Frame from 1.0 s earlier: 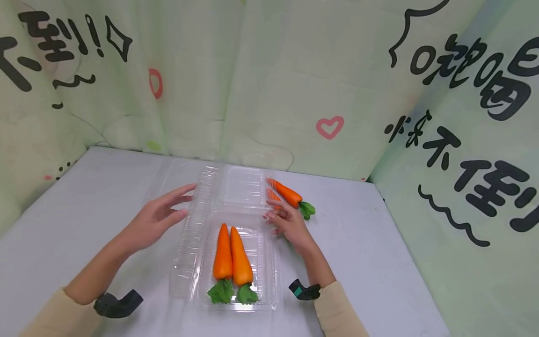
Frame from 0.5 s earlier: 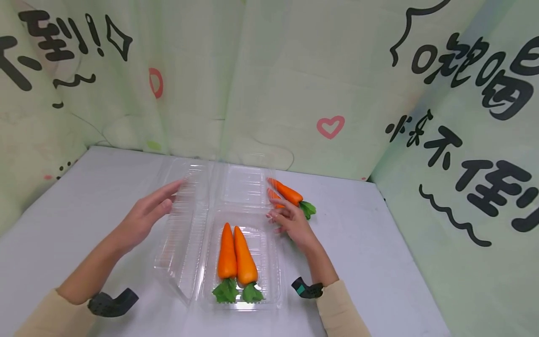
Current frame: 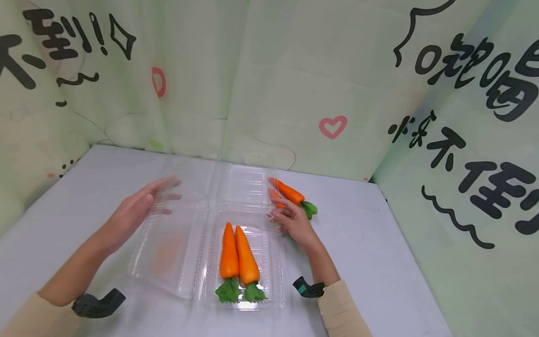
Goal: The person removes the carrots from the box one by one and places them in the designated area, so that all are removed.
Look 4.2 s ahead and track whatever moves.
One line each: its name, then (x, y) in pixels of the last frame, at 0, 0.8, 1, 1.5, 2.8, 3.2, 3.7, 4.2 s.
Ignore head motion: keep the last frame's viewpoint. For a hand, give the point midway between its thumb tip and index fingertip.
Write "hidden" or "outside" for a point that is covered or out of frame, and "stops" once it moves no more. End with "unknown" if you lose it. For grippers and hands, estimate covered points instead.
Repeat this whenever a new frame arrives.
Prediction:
clear plastic clamshell box lid: (168, 234) (157, 240) (155, 241) (147, 248) (155, 258) (160, 258) stops
left hand: (176, 188) (157, 192) (152, 193) (140, 200) (141, 217) (145, 219) (155, 212) (173, 205)
right hand: (280, 205) (279, 206) (280, 206) (280, 205) (281, 206) (282, 206) (290, 203) (293, 200)

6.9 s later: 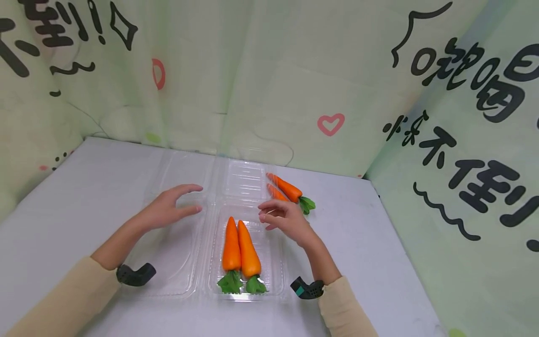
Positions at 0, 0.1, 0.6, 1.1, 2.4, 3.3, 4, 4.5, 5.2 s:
long orange carrot with green leaves: (248, 253) (248, 253) (248, 253) (248, 253) (250, 251) (267, 234) (279, 228) (286, 228) (294, 230)
right hand: (267, 211) (265, 213) (254, 218) (248, 223) (247, 222) (267, 204) (279, 199) (287, 199) (295, 202)

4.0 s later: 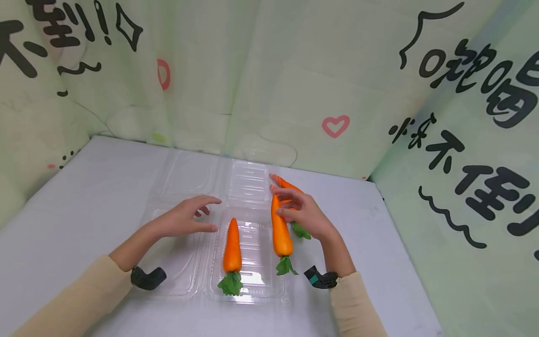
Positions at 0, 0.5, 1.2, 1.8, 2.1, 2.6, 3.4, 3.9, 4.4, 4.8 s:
long orange carrot with green leaves: (280, 230) (288, 231) (297, 232) (297, 238) (295, 242) (294, 248) (291, 251) (286, 250) stops
right hand: (281, 201) (290, 201) (298, 204) (297, 210) (295, 213) (292, 219) (290, 223) (291, 221) (296, 214) (296, 212)

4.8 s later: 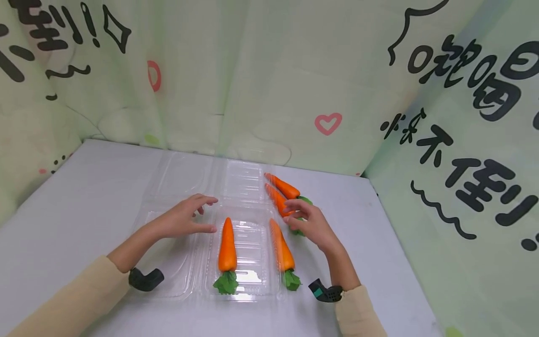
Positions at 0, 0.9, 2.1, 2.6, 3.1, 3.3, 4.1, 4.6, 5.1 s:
orange carrot with green leaves: (227, 249) (227, 249) (227, 249) (227, 249) (226, 249) (225, 251) (238, 252) (247, 245) (250, 242)
right hand: (291, 210) (262, 214) (238, 226) (235, 229) (232, 232) (231, 234) (235, 236) (242, 228) (246, 223)

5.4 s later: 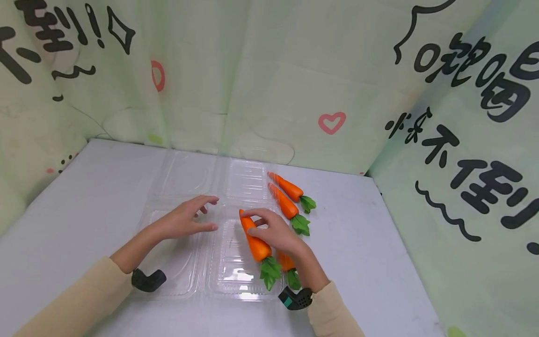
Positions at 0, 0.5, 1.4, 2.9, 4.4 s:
orange carrot with green leaves: (256, 240) (263, 237) (280, 236) (293, 237) hidden
right hand: (251, 221) (260, 219) (278, 217) (291, 218) unknown

